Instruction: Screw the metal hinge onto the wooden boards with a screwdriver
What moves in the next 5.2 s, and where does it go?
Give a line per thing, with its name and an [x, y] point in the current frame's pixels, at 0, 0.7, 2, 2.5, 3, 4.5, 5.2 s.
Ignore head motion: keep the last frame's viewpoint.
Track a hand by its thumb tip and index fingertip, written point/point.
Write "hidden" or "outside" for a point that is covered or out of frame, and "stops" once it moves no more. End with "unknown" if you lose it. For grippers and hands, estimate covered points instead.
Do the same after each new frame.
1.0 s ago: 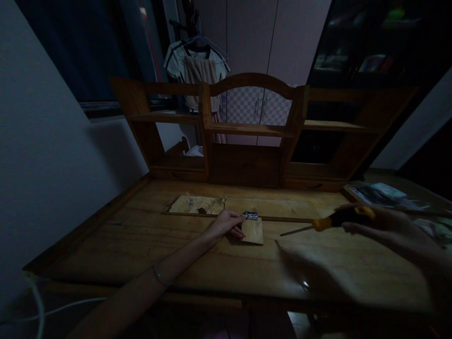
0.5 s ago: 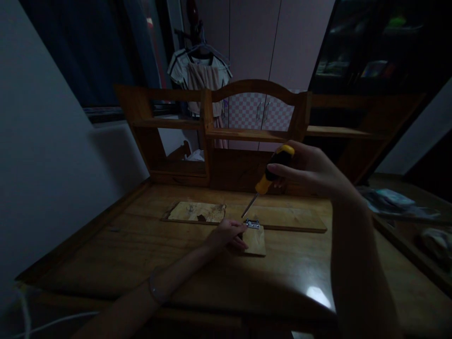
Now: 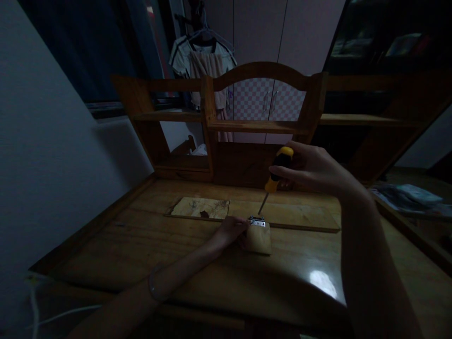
yellow and black screwdriver: [274, 181] [266, 186] [264, 187] [266, 186] [262, 186] stops
right hand: [271, 173]/[277, 163] [263, 179]/[272, 172] [261, 179]/[271, 172] [262, 175]/[274, 171] [257, 178]/[271, 172] [254, 176]/[252, 164] [261, 177]/[256, 164]

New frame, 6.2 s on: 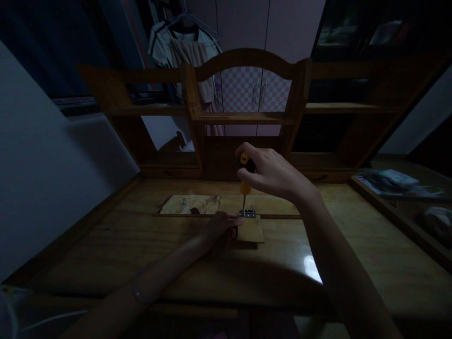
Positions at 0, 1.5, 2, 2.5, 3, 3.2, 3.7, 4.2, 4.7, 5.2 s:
left hand: [244, 219]/[241, 230] [233, 222]/[239, 225] [237, 217]/[237, 227] [241, 215]/[239, 226] [240, 217]/[237, 228] [241, 217]/[238, 228] [243, 216]/[238, 228] [242, 216]/[238, 233] [242, 216]/[239, 231] [239, 212]/[237, 231]
right hand: [241, 170]/[238, 159] [242, 165]/[242, 158] [244, 162]/[248, 158] [231, 164]/[241, 161] [237, 166]/[242, 164] [238, 167]/[240, 165] [229, 166]/[241, 162] [237, 162]/[248, 161] [236, 164]/[236, 160] [240, 160]/[247, 161]

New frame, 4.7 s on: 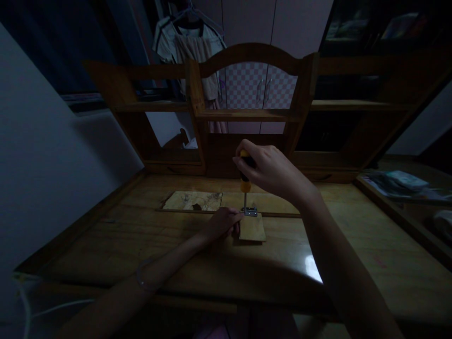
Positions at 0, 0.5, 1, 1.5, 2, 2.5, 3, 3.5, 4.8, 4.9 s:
left hand: [244, 214]/[240, 228] [241, 210]/[238, 228] [241, 213]/[238, 228] [241, 215]/[238, 227] [240, 216]/[237, 226] [239, 219]/[237, 226] [234, 222]/[241, 223] [238, 218]/[239, 226] [245, 219]/[238, 228] [245, 220]/[238, 227]
right hand: [239, 160]/[239, 157] [243, 157]/[250, 158] [242, 156]/[253, 159] stops

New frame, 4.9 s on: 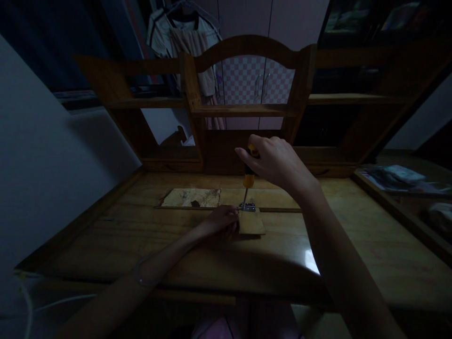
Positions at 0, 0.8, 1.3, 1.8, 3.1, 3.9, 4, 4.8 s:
right hand: [242, 150]/[253, 154] [242, 149]/[252, 153] [242, 150]/[253, 153] [243, 149]/[253, 153] [242, 158]/[246, 152] [243, 164]/[245, 156] [243, 165]/[243, 157] [244, 158]/[249, 156]

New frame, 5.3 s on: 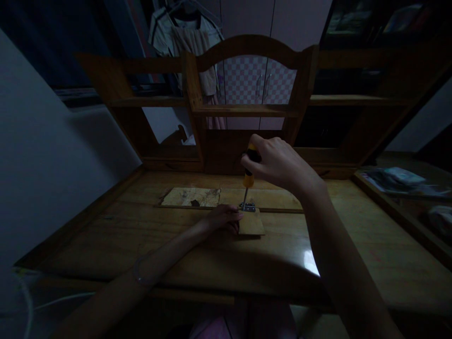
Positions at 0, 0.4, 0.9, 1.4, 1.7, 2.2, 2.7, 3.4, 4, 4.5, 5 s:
right hand: [245, 156]/[252, 155] [246, 156]/[252, 154] [245, 156]/[252, 153] [245, 156]/[252, 153] [245, 157]/[251, 153] [242, 156]/[250, 153] [240, 156]/[256, 156] [240, 157]/[240, 160] [246, 158]/[247, 157] [245, 159]/[252, 161] [247, 153]/[254, 157]

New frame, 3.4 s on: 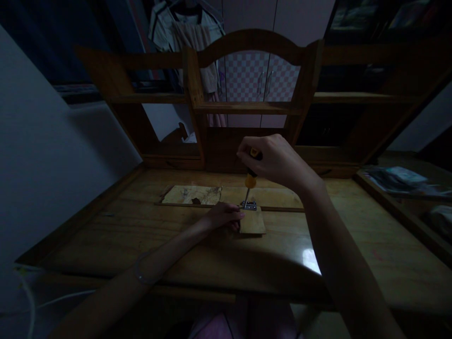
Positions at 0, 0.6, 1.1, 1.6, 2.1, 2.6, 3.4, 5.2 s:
yellow and black screwdriver: [251, 178] [250, 177] [250, 178] [251, 176] [251, 176] [249, 175] [250, 175] [309, 143]
small wooden board: [252, 221] [252, 221] [252, 221] [252, 221] [253, 221] [251, 223] [250, 222] [266, 231]
metal hinge: [249, 205] [249, 206] [249, 206] [249, 205] [249, 205] [247, 206] [247, 205] [264, 213]
right hand: [242, 155]/[242, 158] [249, 156]/[249, 155] [247, 157]/[254, 159] [249, 151]/[256, 155] [243, 149]/[252, 152] [250, 157]/[244, 151] [248, 156]/[253, 148] [314, 120]/[315, 112]

